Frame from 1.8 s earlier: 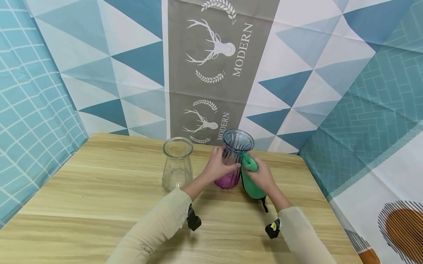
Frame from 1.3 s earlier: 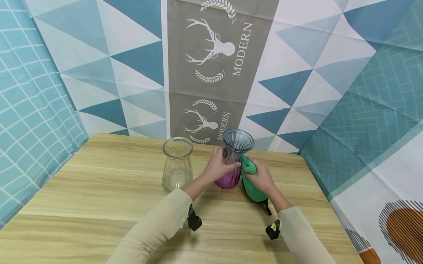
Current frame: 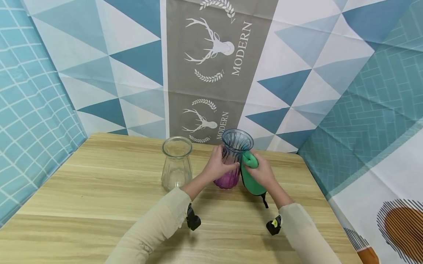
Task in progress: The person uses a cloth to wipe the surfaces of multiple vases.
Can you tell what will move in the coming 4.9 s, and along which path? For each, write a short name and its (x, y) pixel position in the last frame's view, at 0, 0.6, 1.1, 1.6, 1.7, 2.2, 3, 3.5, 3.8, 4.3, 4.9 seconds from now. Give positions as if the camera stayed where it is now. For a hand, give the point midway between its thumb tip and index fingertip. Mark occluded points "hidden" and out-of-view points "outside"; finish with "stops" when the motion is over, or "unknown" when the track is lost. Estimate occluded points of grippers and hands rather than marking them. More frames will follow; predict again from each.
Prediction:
green cleaning cloth: (252, 175) (252, 179) (252, 169) (252, 173) (252, 175) (251, 180) (253, 174) (252, 171) (252, 175) (252, 181) (252, 184)
right hand: (243, 159) (242, 163) (245, 152) (243, 157) (243, 158) (241, 164) (245, 157) (244, 153) (242, 159) (241, 165) (241, 169)

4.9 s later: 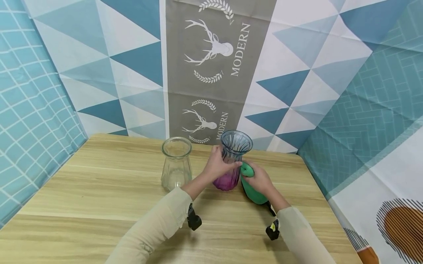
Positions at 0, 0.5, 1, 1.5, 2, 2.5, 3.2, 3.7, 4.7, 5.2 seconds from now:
green cleaning cloth: (252, 184) (252, 174) (253, 170) (252, 178) (252, 182) (252, 185) (255, 169) (252, 169) (252, 183) (254, 174)
right hand: (240, 169) (244, 157) (245, 153) (242, 162) (240, 168) (240, 170) (246, 152) (243, 154) (240, 168) (244, 158)

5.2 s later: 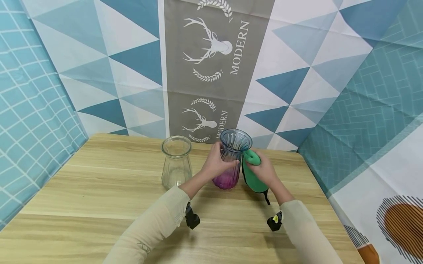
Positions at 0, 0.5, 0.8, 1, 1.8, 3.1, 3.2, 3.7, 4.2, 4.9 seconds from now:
green cleaning cloth: (254, 172) (253, 166) (252, 168) (252, 170) (252, 181) (251, 168) (251, 169) (252, 177) (251, 181) (251, 170)
right hand: (244, 157) (244, 150) (243, 154) (241, 157) (239, 167) (242, 154) (241, 156) (240, 162) (238, 167) (242, 156)

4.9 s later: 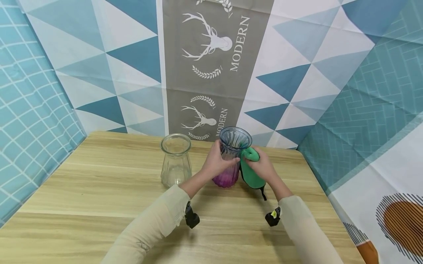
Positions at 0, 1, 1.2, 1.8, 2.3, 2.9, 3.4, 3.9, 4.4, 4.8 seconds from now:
green cleaning cloth: (251, 169) (251, 167) (251, 170) (252, 179) (252, 176) (253, 162) (252, 162) (251, 168) (250, 175) (251, 176)
right hand: (242, 154) (241, 154) (240, 157) (238, 166) (241, 162) (245, 144) (242, 146) (239, 156) (238, 162) (238, 162)

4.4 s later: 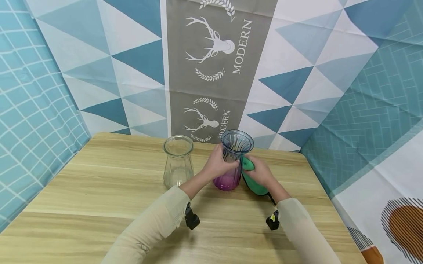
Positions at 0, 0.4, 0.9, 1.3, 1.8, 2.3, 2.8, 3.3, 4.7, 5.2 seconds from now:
green cleaning cloth: (252, 177) (253, 178) (253, 180) (255, 174) (254, 168) (253, 172) (253, 177) (253, 182) (254, 165) (255, 171)
right hand: (240, 164) (240, 164) (240, 166) (243, 161) (243, 154) (241, 160) (240, 164) (240, 169) (244, 152) (242, 157)

